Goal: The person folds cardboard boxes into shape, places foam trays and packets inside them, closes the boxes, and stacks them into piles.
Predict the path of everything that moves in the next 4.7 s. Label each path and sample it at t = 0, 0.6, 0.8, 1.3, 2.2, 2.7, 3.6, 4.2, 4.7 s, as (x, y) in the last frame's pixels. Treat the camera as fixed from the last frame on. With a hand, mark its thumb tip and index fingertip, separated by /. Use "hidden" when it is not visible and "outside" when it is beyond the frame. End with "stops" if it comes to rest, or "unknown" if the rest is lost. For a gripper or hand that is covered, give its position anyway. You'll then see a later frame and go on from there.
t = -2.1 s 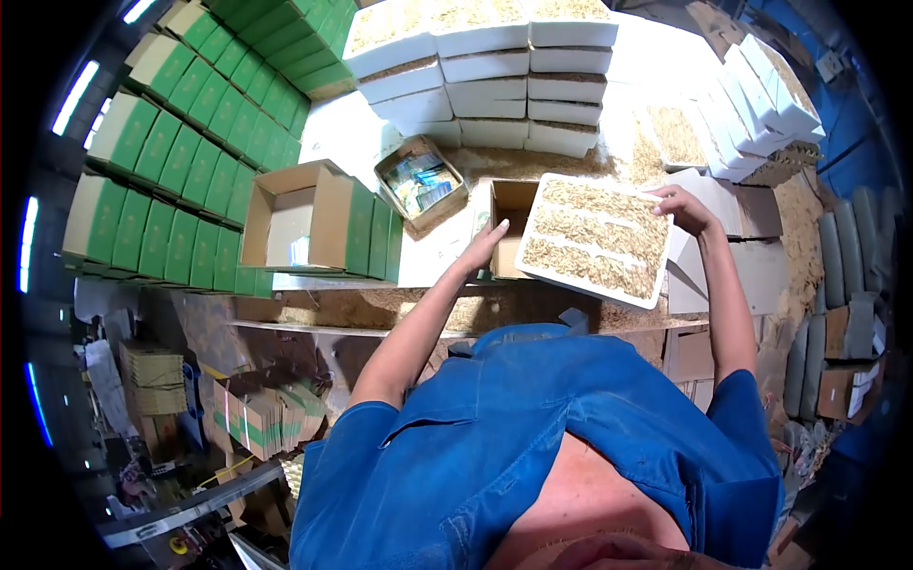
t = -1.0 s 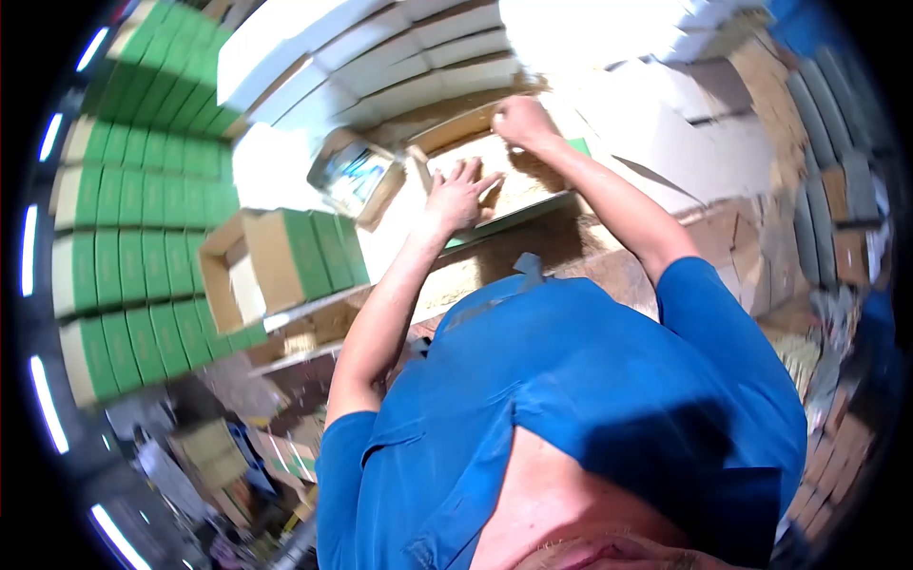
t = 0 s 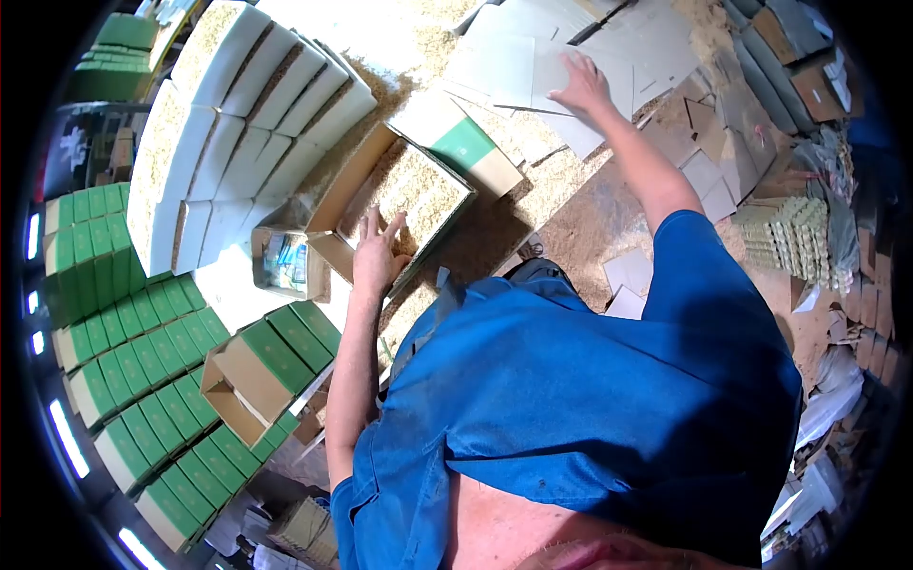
white foam tray filled with husks: (407, 197) (407, 202) (406, 204) (384, 246) (384, 246) (384, 246) hidden hidden hidden
green printed cardboard box: (391, 199) (392, 206) (390, 209) (368, 228) stops
grey cardboard sheet: (549, 74) (563, 76) (574, 85) (510, 164) (433, 241) (406, 164) (390, 205) (389, 221) (399, 214)
grey cardboard sheet: (489, 64) (496, 58) (486, 51) (327, 155) (284, 343) (271, 380) (305, 387) (286, 348) (397, 181)
left hand: (405, 262)/(402, 214) (405, 262)/(402, 214) (402, 249)/(393, 205) (401, 173)/(380, 140) (270, 281)/(281, 263) (238, 316)/(245, 321) (286, 341)/(299, 341) (272, 293)/(291, 290) (314, 203)/(318, 182)
right hand: (555, 89)/(564, 53) (537, 35)/(534, 18) (528, 15)/(521, 0) (468, 92)/(465, 76) (378, 190)/(382, 178) (397, 82)/(400, 75) (335, 207)/(326, 204) (349, 247)/(336, 224) (460, 106)/(453, 99)

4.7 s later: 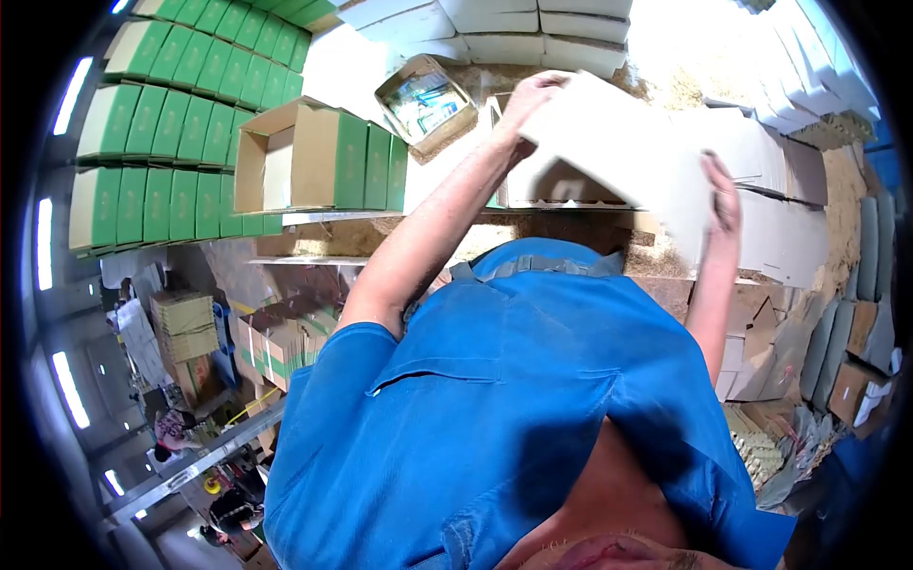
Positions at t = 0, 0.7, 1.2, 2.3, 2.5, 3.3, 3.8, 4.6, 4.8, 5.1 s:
green printed cardboard box: (556, 178) (556, 178) (556, 178) (556, 178) (556, 178) (556, 178) (556, 178) (572, 154) (573, 154) (565, 154)
grey cardboard sheet: (621, 150) (711, 150) (710, 140) (703, 141) stops
small colourful packet: hidden hidden hidden (487, 85) (559, 114) (573, 154) (546, 169) (546, 169) (546, 169) hidden
small colourful packet: hidden hidden hidden (487, 88) (528, 115) (430, 84) hidden hidden hidden hidden
left hand: (559, 93)/(571, 84) (435, 120)/(431, 115) (422, 92)/(414, 87) (474, 96)/(467, 101) (526, 125)/(513, 129) (422, 91)/(418, 92) (470, 139)/(469, 119) (518, 141)/(505, 120) (536, 149)/(532, 112) (564, 173)/(578, 148)
right hand: (702, 159)/(696, 147) (700, 193)/(708, 187) (699, 172)/(701, 161) (645, 120)/(646, 109) (549, 117)/(547, 113) (565, 137)/(581, 152) (677, 161)/(680, 152) (665, 152)/(635, 154) (661, 159)/(635, 158) (609, 157)/(621, 153)

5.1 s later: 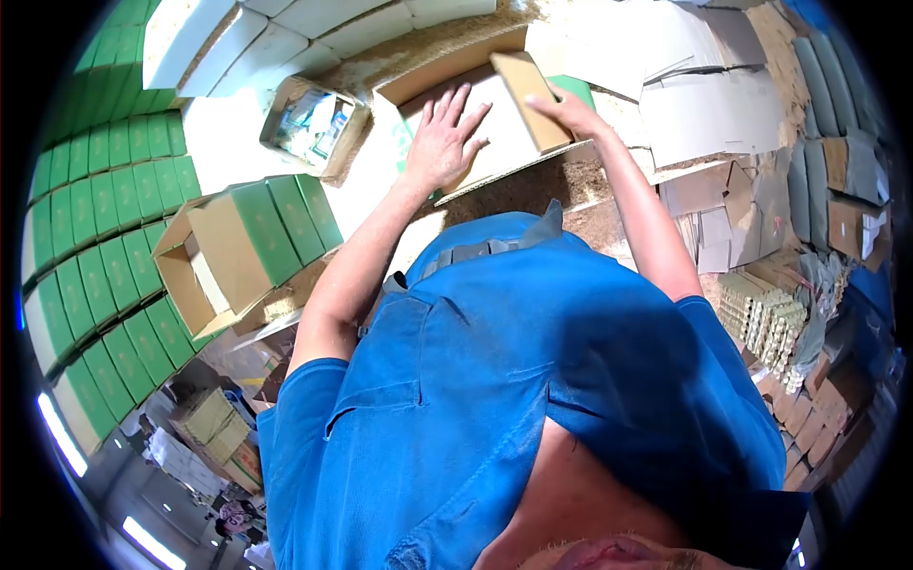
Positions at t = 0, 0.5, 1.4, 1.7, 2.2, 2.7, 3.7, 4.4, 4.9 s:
green printed cardboard box: (478, 117) (463, 128) (232, 192) (189, 232) (190, 261) (189, 264) (184, 246) stops
grey cardboard sheet: (492, 125) (492, 125) (192, 178) (168, 231) (188, 258) (187, 258) hidden hidden hidden
small colourful packet: hidden hidden hidden (151, 272) (198, 283) hidden hidden hidden hidden
green printed cardboard box: (573, 93) (573, 93) (573, 93) (573, 93) (573, 93) (573, 93) (478, 126) (474, 146) (482, 92)
left hand: (484, 139)/(489, 106) (438, 142)/(395, 115) (169, 334)/(169, 320) (198, 313)/(206, 298) (194, 305)/(198, 292) (170, 297)/(187, 280) (186, 326)/(190, 316) (400, 195)/(390, 196) (373, 148)/(370, 117)
right hand: (526, 101)/(537, 87) (522, 116)/(521, 97) (313, 151)/(304, 154) (234, 211)/(235, 201) (201, 242)/(228, 226) (197, 243)/(233, 220) (555, 123)/(570, 105) (569, 131)/(578, 114) (611, 68)/(616, 58)

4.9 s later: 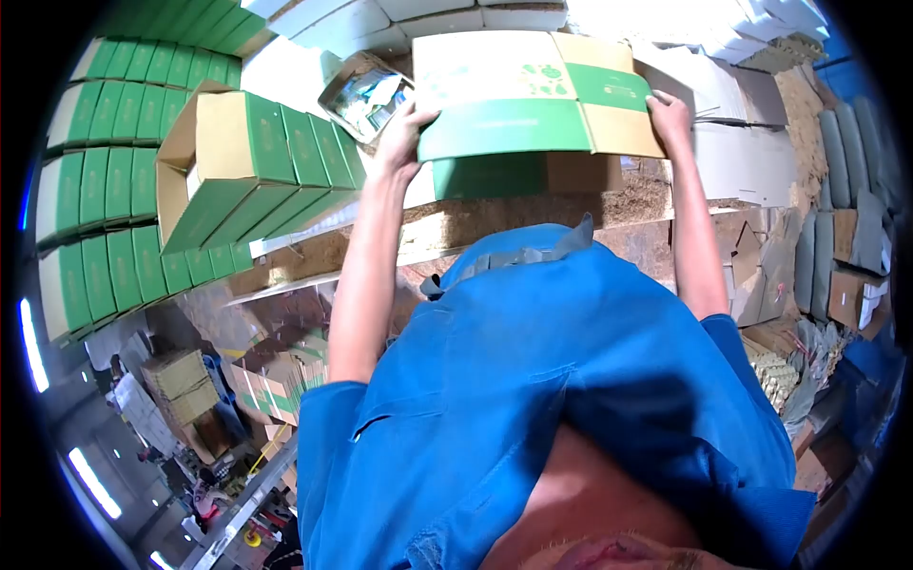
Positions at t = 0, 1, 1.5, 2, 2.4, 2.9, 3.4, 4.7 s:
green printed cardboard box: (535, 97) (522, 98) (526, 93) (521, 110) (511, 103) (522, 120) (512, 121) (519, 145)
left hand: (438, 113)/(438, 90) (417, 137)/(415, 135) (424, 120)/(417, 122) (430, 100)/(420, 67) (439, 104)/(422, 48) (480, 191)/(485, 132) (486, 137)/(423, 88) (435, 112)/(449, 126)
right hand: (646, 99)/(652, 94) (648, 78)/(657, 71) (638, 76)/(645, 58) (588, 84)/(588, 84) (593, 70)/(589, 62) (549, 76)/(570, 69) (542, 80)/(546, 62) (569, 123)/(577, 99)

